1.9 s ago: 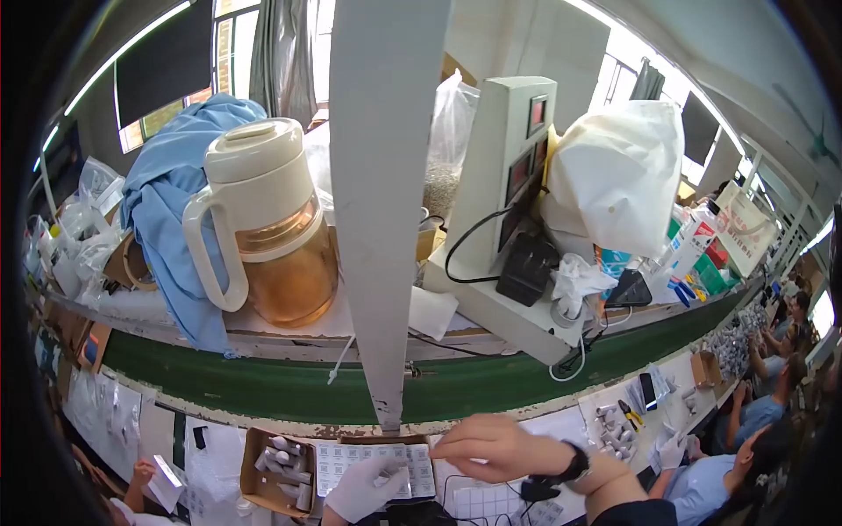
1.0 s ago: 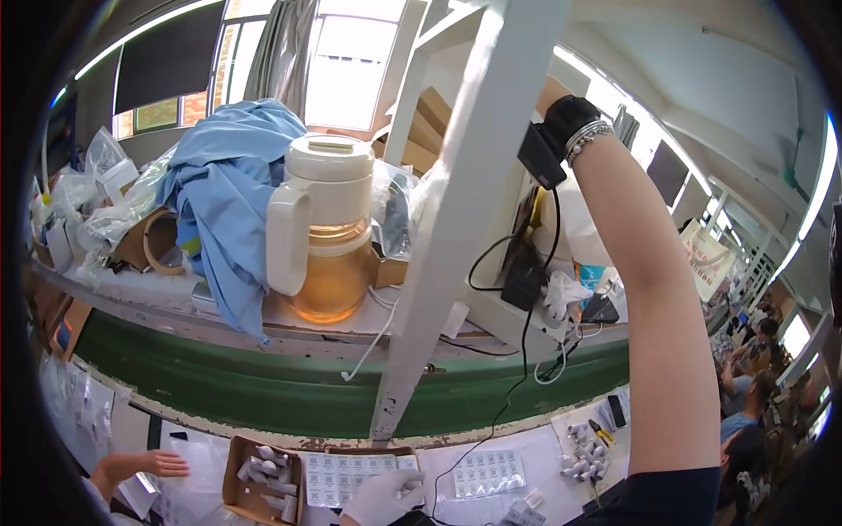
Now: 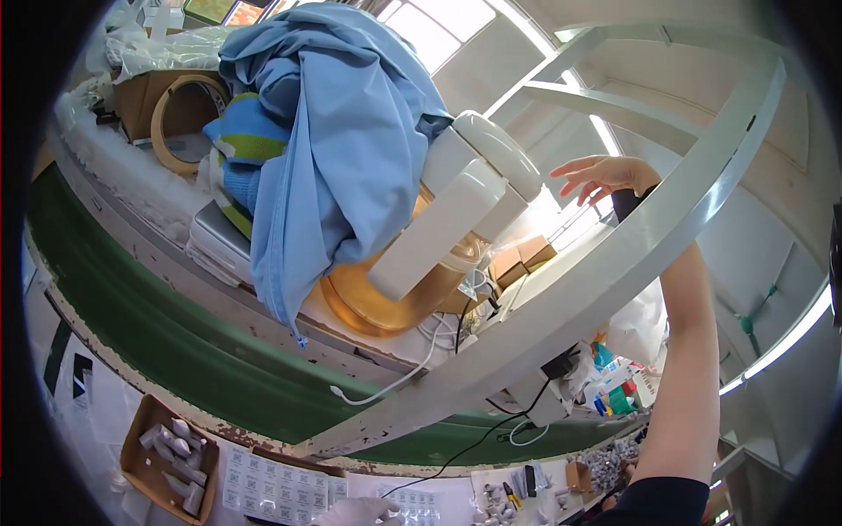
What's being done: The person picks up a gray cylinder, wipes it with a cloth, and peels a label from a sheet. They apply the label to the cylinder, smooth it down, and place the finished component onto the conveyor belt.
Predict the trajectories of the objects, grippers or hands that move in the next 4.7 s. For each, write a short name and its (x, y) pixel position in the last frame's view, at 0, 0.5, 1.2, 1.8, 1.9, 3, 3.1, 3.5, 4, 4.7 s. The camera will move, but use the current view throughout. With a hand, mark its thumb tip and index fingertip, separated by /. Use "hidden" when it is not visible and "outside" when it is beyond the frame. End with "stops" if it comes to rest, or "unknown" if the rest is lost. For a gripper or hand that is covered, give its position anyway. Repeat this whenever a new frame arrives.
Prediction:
left hand: (399, 523)/(394, 510) (400, 520)/(396, 509) (381, 495)/(379, 489) (384, 499)/(382, 495) (385, 500)/(382, 496) (374, 503)/(369, 498) (374, 504)/(369, 498) (378, 505)/(369, 501) (371, 503)/(368, 500) (371, 504)/(368, 500)
right hand: (566, 180)/(555, 177) (570, 179)/(557, 180) (557, 193)/(549, 197) (575, 224)/(559, 230) (575, 226)/(559, 231) (584, 224)/(571, 224) (581, 221)/(569, 220) (577, 227)/(553, 213) (579, 229)/(563, 235) (579, 230)/(563, 232)

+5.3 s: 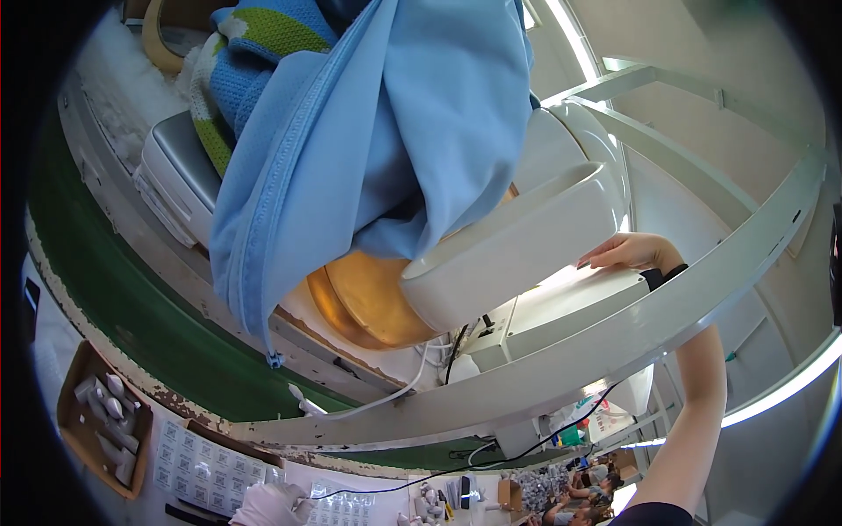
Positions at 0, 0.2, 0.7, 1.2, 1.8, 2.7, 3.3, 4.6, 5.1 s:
left hand: (312, 506)/(304, 499) (309, 504)/(298, 497) (311, 509)/(300, 501) outside/(298, 521) outside outside outside outside unknown
right hand: (589, 262)/(575, 267) (588, 260)/(568, 258) (611, 248)/(591, 231) (703, 230)/(694, 212) (751, 378)/(789, 330) (631, 305)/(712, 253) (629, 236)/(657, 238) (631, 246)/(638, 224) (649, 243)/(658, 228)

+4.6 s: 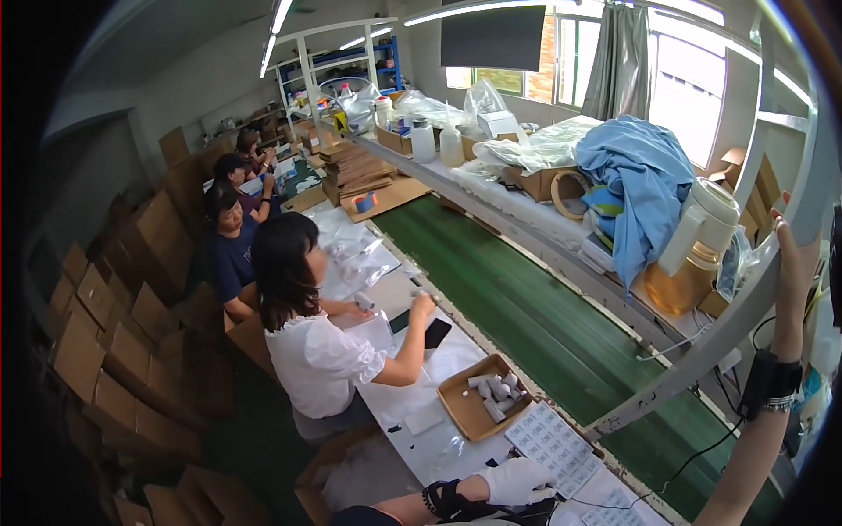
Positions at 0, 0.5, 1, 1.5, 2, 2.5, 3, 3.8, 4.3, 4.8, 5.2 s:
cream-lidded pitcher of tea: (692, 250) (692, 250) (692, 250) (687, 253) (684, 254) (675, 244) (653, 255) (667, 248) stops
large clear plastic bag: (747, 260) (747, 260) (747, 260) (747, 260) (747, 260) (747, 260) (754, 215) (745, 202) (764, 199) (771, 191) (735, 198)
left hand: (548, 492)/(549, 484) (533, 414)/(549, 377) (633, 177)/(624, 103) (730, 230)/(710, 172) (723, 229)/(704, 179) (692, 247)/(679, 182) (662, 270)/(655, 190) unknown
right hand: (784, 217)/(793, 195) (774, 209)/(791, 191) (770, 212)/(789, 192) (801, 206)/(788, 185) (741, 227)/(734, 213) (710, 273)/(704, 255) (735, 247)/(740, 217) (741, 239)/(746, 212) (759, 245)/(762, 231) (755, 245)/(765, 213) (752, 232)/(755, 193)

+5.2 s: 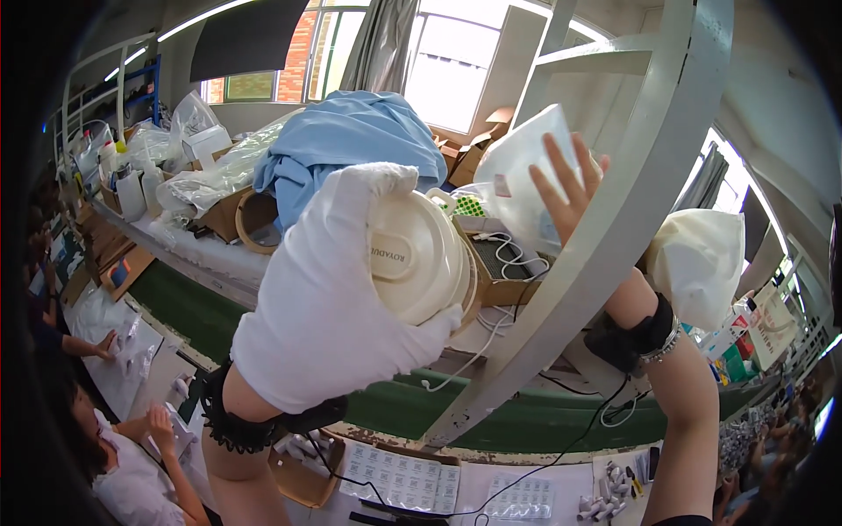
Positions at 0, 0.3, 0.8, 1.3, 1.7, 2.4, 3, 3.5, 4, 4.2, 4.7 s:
cream-lidded pitcher of tea: (418, 260) (434, 261) (426, 263) (419, 261) (417, 260) (407, 271) (412, 271) (411, 277) (409, 280) (407, 272) (433, 252)
large clear plastic bag: (529, 178) (543, 174) (568, 186) (574, 184) stops
small clear bag of dark parts: hidden hidden hidden hidden hidden hidden (481, 192) (484, 185) (489, 150) (482, 141) (490, 143)
left hand: (432, 299)/(405, 181) (429, 302)/(404, 181) (429, 303)/(407, 185) (427, 299)/(405, 178) (425, 301)/(406, 174) (410, 313)/(390, 180) (419, 309)/(395, 189) (414, 309)/(392, 195) (410, 323)/(390, 194) (413, 315)/(392, 188) (437, 288)/(418, 174)
right hand: (550, 199)/(552, 151) (535, 200)/(520, 181) (533, 219)/(522, 207) (501, 214)/(512, 210) (506, 213)/(508, 207) (499, 184)/(498, 181) (501, 173)/(492, 170) (501, 177)/(496, 175) (525, 138)/(509, 119) (528, 137)/(514, 109) (534, 134)/(526, 107)

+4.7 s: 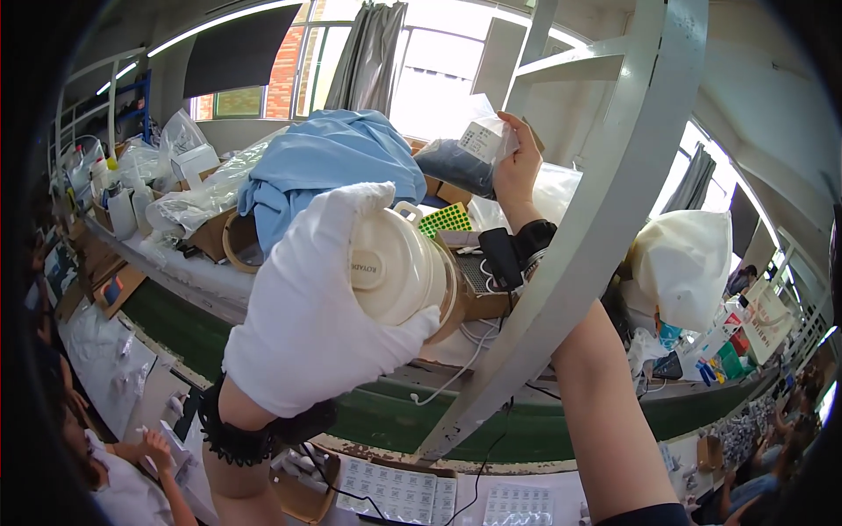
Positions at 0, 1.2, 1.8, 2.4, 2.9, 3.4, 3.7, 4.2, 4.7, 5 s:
cream-lidded pitcher of tea: (401, 270) (442, 256) (430, 252) (432, 270) (443, 250) (440, 259) (442, 259) (438, 261) (444, 263) (477, 255)
left hand: (408, 304)/(382, 193) (482, 205)/(437, 159) (479, 203)/(431, 162) (491, 212)/(456, 163) (484, 210)/(465, 170) (476, 219)/(456, 172) (479, 219)/(458, 172) (474, 217)/(449, 170) (472, 215)/(439, 169) (478, 214)/(449, 150)
right hand: (509, 144)/(500, 117) (492, 132)/(476, 114) (459, 149)/(452, 146) (478, 165)/(475, 164) (501, 129)/(486, 136) (516, 116)/(502, 126) (502, 109)/(500, 118) (523, 86)/(519, 81) (526, 118)/(528, 113) (540, 110)/(541, 124)

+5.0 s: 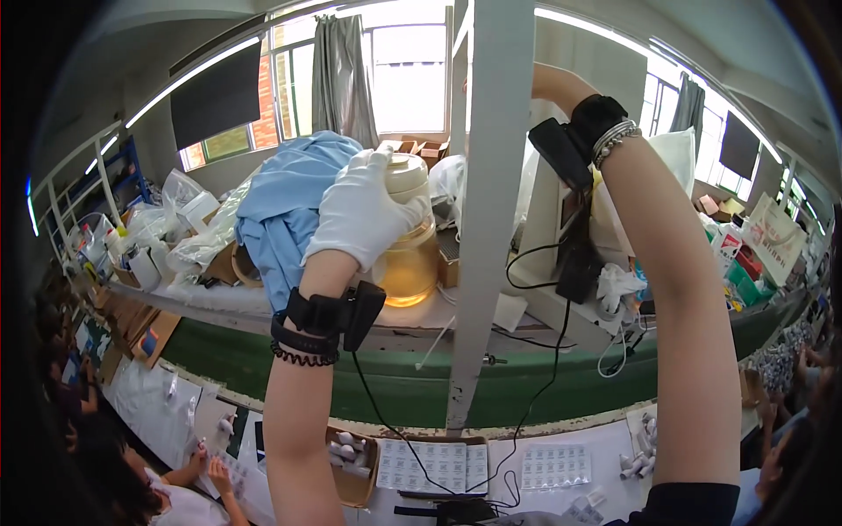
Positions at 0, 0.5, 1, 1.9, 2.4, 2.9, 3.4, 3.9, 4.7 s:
cream-lidded pitcher of tea: (401, 230) (412, 252) (412, 252) hidden hidden hidden hidden hidden hidden
left hand: (418, 195)/(383, 148) (397, 198)/(360, 149) (512, 483)/(507, 427) (536, 519)/(538, 507) (534, 516)/(536, 506) outside outside outside (568, 523)/(562, 515)
right hand: (465, 86)/(474, 97) (530, 126)/(526, 121) (739, 477)/(734, 466) (741, 369)/(742, 375) (720, 431)/(719, 432) (690, 466)/(692, 463) (646, 510)/(648, 509) (600, 514)/(607, 501) (602, 521)/(609, 503)

